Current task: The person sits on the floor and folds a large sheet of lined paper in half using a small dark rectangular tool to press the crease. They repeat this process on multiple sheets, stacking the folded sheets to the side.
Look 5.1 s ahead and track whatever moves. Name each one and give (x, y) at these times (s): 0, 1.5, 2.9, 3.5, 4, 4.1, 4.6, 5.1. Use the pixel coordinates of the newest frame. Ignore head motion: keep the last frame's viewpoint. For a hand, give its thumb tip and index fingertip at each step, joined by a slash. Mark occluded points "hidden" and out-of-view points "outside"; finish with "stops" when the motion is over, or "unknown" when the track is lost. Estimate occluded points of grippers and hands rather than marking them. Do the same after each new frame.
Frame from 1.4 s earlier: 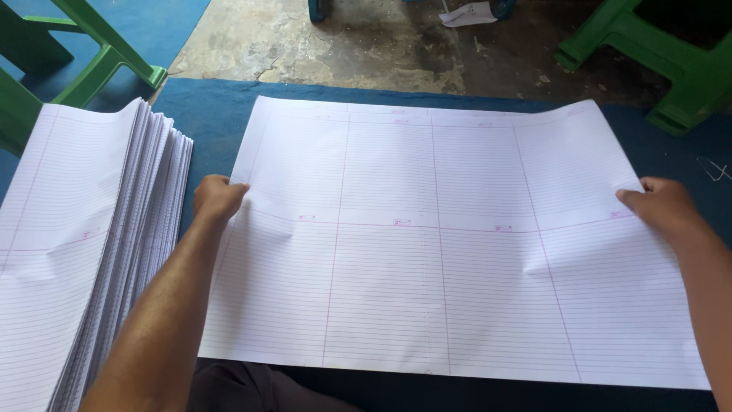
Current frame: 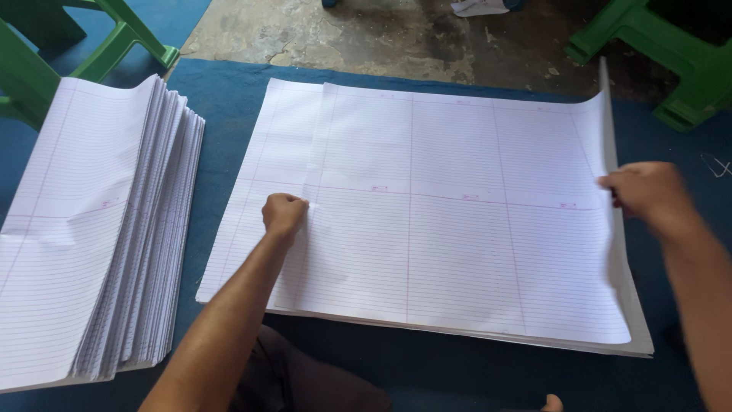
large lined paper sheets: (457, 206) (418, 193) (404, 188) stops
left hand: (306, 202)/(302, 206) (332, 191)/(323, 203) (310, 181)/(310, 180) (305, 182)/(311, 184) (302, 184)/(298, 176) stops
right hand: (604, 182)/(609, 189) (345, 220)/(349, 223) (470, 204)/(491, 177) (481, 190)/(486, 175) (477, 189)/(487, 170) (476, 189)/(485, 170) (475, 193)/(486, 170) (467, 197)/(485, 171)

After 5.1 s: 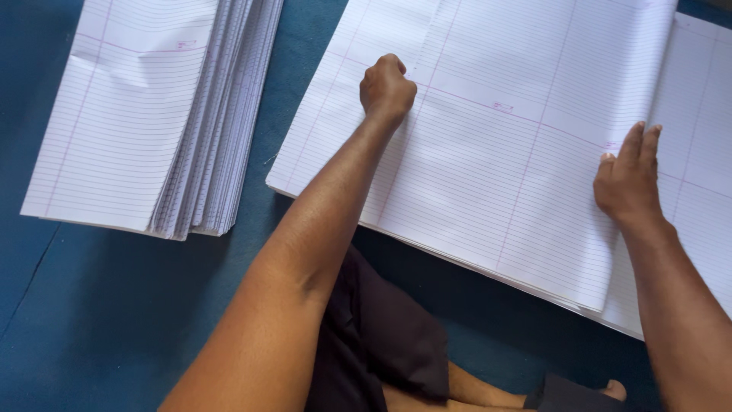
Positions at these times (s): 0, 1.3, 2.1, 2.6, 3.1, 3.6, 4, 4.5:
large lined paper sheets: (526, 120) (538, 132) (535, 133) (534, 133) (534, 133) (537, 131) (534, 123) (535, 120)
small dark rectangular creasing tool: hidden hidden hidden (664, 187) (607, 252) (636, 174) (654, 102) (664, 44)
left hand: (403, 86)/(402, 73) (462, 115)/(472, 110) (455, 115)/(474, 104) (456, 115)/(473, 105) (455, 114)/(473, 101) (449, 112)/(485, 87) (455, 105)/(484, 88) (459, 101)/(483, 88)
right hand: (606, 154)/(645, 125) outside outside (665, 208)/(662, 188) (626, 270)/(595, 251) (637, 188)/(621, 183) (653, 117)/(645, 109) (658, 61)/(660, 45)

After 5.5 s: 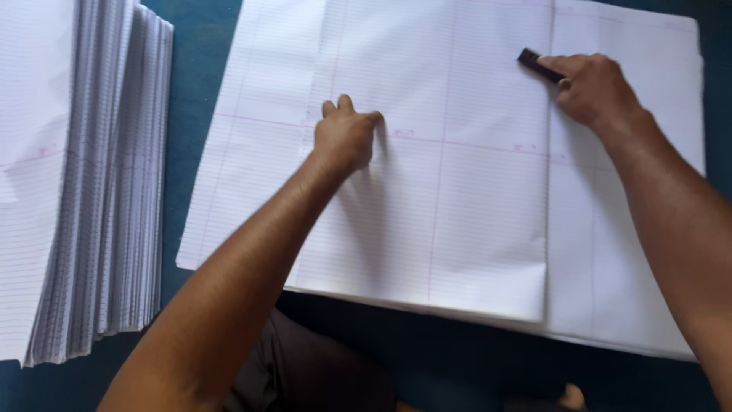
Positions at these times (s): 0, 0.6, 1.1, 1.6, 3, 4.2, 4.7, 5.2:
large lined paper sheets: (435, 143) (432, 150) (430, 153) (427, 152) (388, 152) (367, 142) (362, 144) (360, 139)
small dark rectangular creasing tool: (547, 70) (524, 269) (524, 336) (643, 242) (638, 238) stops
left hand: (351, 140)/(379, 121) (353, 160)/(379, 127) (352, 166)/(361, 141) (298, 153)/(296, 147) (309, 155)/(308, 148) (307, 146)/(303, 142) stops
right hand: (560, 84)/(542, 59) (547, 283)/(521, 266) (558, 346)/(521, 327) (647, 261)/(646, 220) (460, 138)/(480, 133) (363, 169)/(408, 109) (351, 170)/(396, 111) (349, 175)/(392, 112)

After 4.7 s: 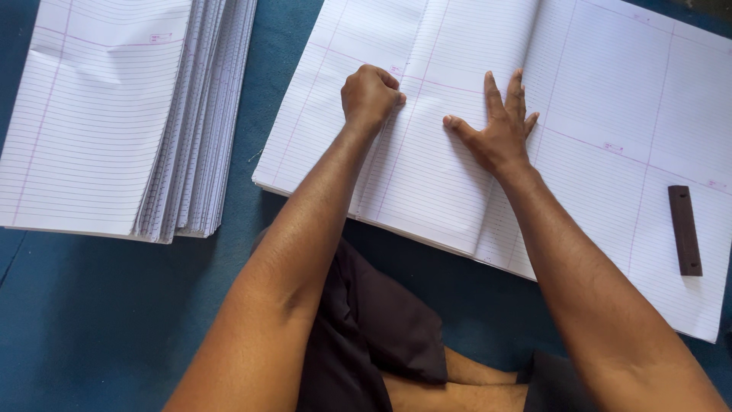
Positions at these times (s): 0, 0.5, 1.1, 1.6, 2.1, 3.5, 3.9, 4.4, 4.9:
large lined paper sheets: (455, 101) (454, 96) (455, 101) (458, 98) (463, 98) (464, 97) (463, 94) (466, 91) (466, 86)
small dark rectangular creasing tool: (685, 230) (685, 230) (685, 230) (685, 230) (683, 234) (499, 123) (514, 48) outside outside
left hand: (402, 96)/(395, 89) (401, 97)/(396, 90) (396, 87)/(406, 73) (408, 92)/(419, 93) (426, 118)/(424, 83) (440, 104)/(427, 59) (441, 101)/(427, 56) (439, 94)/(426, 52) (439, 91)/(426, 50)
right hand: (442, 122)/(491, 76) (438, 127)/(485, 77) (437, 131)/(478, 84) (565, 138)/(588, 114) (669, 228)/(698, 220) (501, 143)/(487, 136) (514, 68)/(508, 63) (525, 8)/outside outside

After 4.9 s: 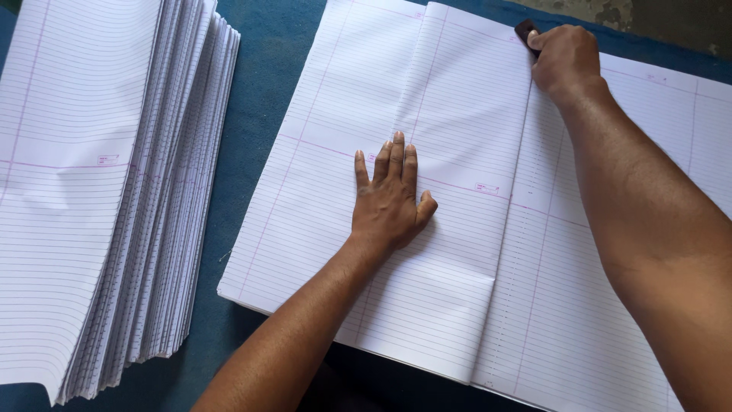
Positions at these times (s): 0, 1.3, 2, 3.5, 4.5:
large lined paper sheets: (455, 189) (454, 209) (457, 209) (473, 237) (480, 240)
small dark rectangular creasing tool: (532, 39) (490, 306) outside outside hidden
left hand: (423, 196)/(405, 147) (437, 214)/(410, 165) (439, 214)/(416, 168) (486, 305)/(462, 250) (537, 305)/(496, 240)
right hand: (535, 65)/(534, 38) (491, 282)/(472, 268) outside/(451, 403) outside outside

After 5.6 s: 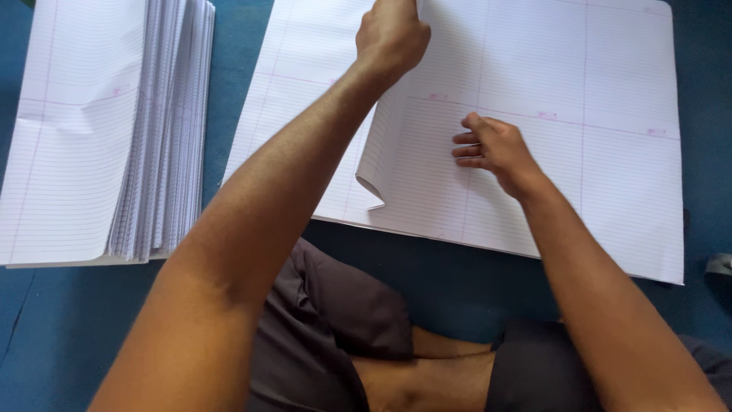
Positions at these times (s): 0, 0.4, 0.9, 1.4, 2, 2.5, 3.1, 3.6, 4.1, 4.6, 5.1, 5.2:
large lined paper sheets: (383, 97) (391, 89) (366, 98) (309, 77) (89, 87) (73, 123) (78, 122) (80, 116) stops
left hand: (408, 28)/(410, 26) (351, 31)/(356, 15) (330, 108)/(316, 94) (258, 63)/(244, 27) (17, 71)/(1, 54) outside (15, 123)/(12, 130) (19, 110)/outside (263, 123)/(274, 107) (381, 185)/(382, 137) (446, 200)/(470, 163) (449, 202)/(479, 170)
right hand: (472, 114)/(466, 125) (434, 97)/(423, 113) (396, 133)/(410, 124) (329, 107)/(347, 89) (99, 119)/(121, 91) (72, 173)/(102, 148) (71, 157)/(131, 121) (95, 134)/(144, 118) (296, 134)/(320, 123) (408, 164)/(413, 146) (532, 196)/(542, 176) (563, 205)/(572, 185)

